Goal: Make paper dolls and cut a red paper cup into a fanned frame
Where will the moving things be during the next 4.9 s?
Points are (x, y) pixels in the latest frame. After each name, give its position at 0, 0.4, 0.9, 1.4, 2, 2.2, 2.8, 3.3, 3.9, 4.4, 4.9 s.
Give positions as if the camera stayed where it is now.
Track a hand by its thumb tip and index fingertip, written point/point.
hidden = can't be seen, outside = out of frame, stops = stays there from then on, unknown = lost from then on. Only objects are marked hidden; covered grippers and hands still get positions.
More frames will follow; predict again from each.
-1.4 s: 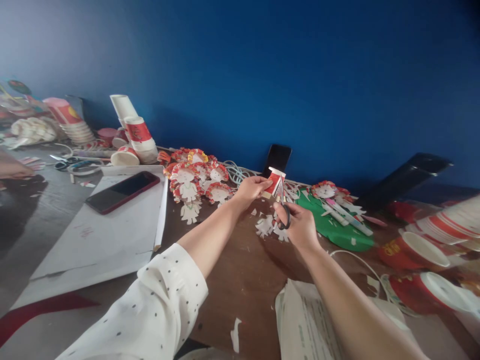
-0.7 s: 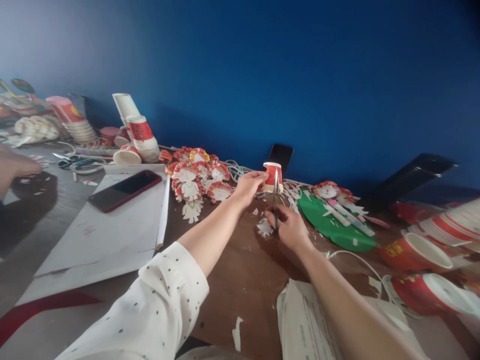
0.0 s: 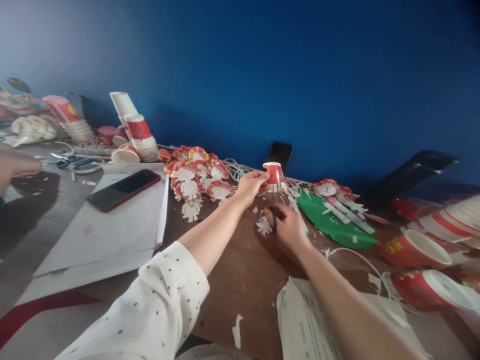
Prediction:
red paper cup cut into strips: (274, 175) (274, 174) (279, 179) (278, 179) (280, 183) (282, 183) (277, 183) (275, 181) (273, 177) (270, 170) (272, 173)
black-handled scissors: (274, 204) (274, 203) (279, 204) (279, 204) (283, 201) (284, 201) (283, 201) (282, 200) (278, 201) (271, 201) (273, 204)
left hand: (273, 173)/(268, 177) (272, 172)/(268, 177) (275, 177)/(275, 181) (277, 178)/(275, 182) (279, 182)/(278, 185) (279, 182)/(279, 186) (277, 184)/(276, 187) (271, 182)/(271, 185) (272, 178)/(272, 178) (270, 170)/(265, 172) (272, 173)/(268, 175)
right hand: (265, 211)/(265, 212) (266, 210)/(267, 213) (269, 208)/(269, 209) (270, 208)/(270, 209) (273, 204)/(274, 212) (274, 204)/(274, 211) (277, 200)/(278, 215) (276, 201)/(277, 214) (267, 208)/(267, 205) (262, 211)/(263, 209) (265, 210)/(264, 208)

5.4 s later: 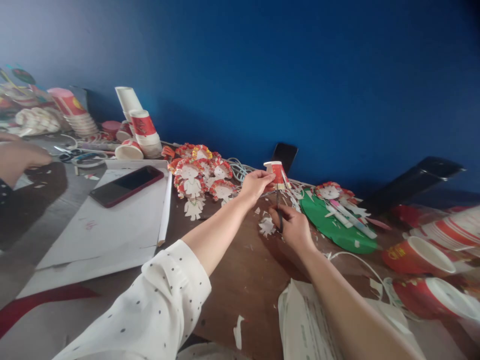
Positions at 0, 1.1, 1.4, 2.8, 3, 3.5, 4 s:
red paper cup cut into strips: (276, 174) (282, 179) (278, 179) (284, 188) stops
left hand: (278, 174)/(272, 178) (279, 179)/(278, 181) (279, 179)/(277, 183) (284, 180)/(282, 185) (282, 179)/(278, 183) stops

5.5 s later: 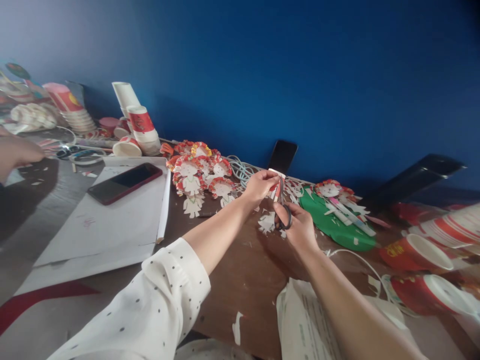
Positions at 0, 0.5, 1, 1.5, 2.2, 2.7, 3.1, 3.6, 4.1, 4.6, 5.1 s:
red paper cup cut into strips: (277, 185) (277, 185) (276, 182) (277, 182) (269, 179) (284, 181) (291, 175) (300, 179) (298, 187) (290, 180) (305, 184)
black-handled scissors: (283, 203) (283, 203) (285, 201) (284, 202) (307, 189) (306, 205) (309, 209) hidden hidden hidden hidden
left hand: (280, 177)/(279, 179) (279, 177)/(279, 178) (278, 177)/(279, 177) (279, 177)/(279, 178) (271, 170)/(269, 172) (281, 177)/(276, 177) (292, 185)/(290, 183) (300, 194)/(302, 197) (305, 198)/(305, 196) (292, 182)/(292, 180) (307, 194)/(305, 194)
right hand: (274, 203)/(277, 215) (275, 202)/(279, 217) (278, 201)/(281, 214) (275, 202)/(279, 216) (301, 200)/(307, 192) (312, 215)/(315, 207) (312, 210)/(313, 204) (307, 189)/(303, 192) (310, 191)/(309, 192) (302, 190)/(295, 196) (313, 194)/(307, 189)

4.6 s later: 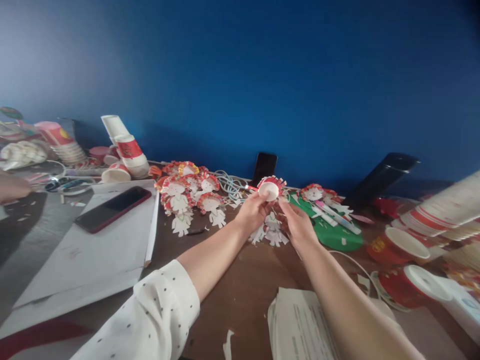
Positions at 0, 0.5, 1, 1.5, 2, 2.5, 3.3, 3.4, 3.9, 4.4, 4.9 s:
red paper cup cut into strips: (269, 189) (282, 192) (282, 193) (283, 192) (282, 197) (281, 200) (279, 203) stops
left hand: (270, 191)/(271, 189) (284, 201)/(284, 201) (274, 190)/(281, 194) (281, 190)/(285, 193) (283, 194)/(288, 197) (278, 194)/(282, 197) (279, 196)/(279, 198) stops
right hand: (281, 198)/(277, 203) (290, 200)/(285, 196) (289, 201)/(289, 201) (291, 200)/(290, 200) (288, 198)/(287, 200) (288, 201)/(285, 200) (283, 202)/(285, 199) (283, 202)/(285, 199) (285, 200)/(287, 200) stops

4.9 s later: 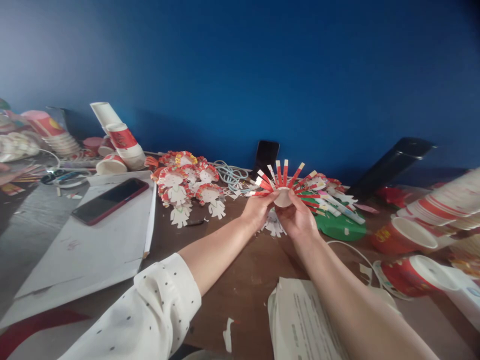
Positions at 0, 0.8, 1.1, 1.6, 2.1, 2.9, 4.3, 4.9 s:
red paper cup cut into strips: (283, 194) (279, 195) (278, 197) (278, 198) (273, 192) (278, 198) (282, 199) (284, 199)
left hand: (281, 189)/(280, 191) (277, 188)/(276, 188) (276, 189)/(274, 190) (277, 190)/(274, 189) (266, 185)/(265, 186) (275, 189)/(275, 189) (275, 193)/(271, 195) (276, 196)/(272, 195)

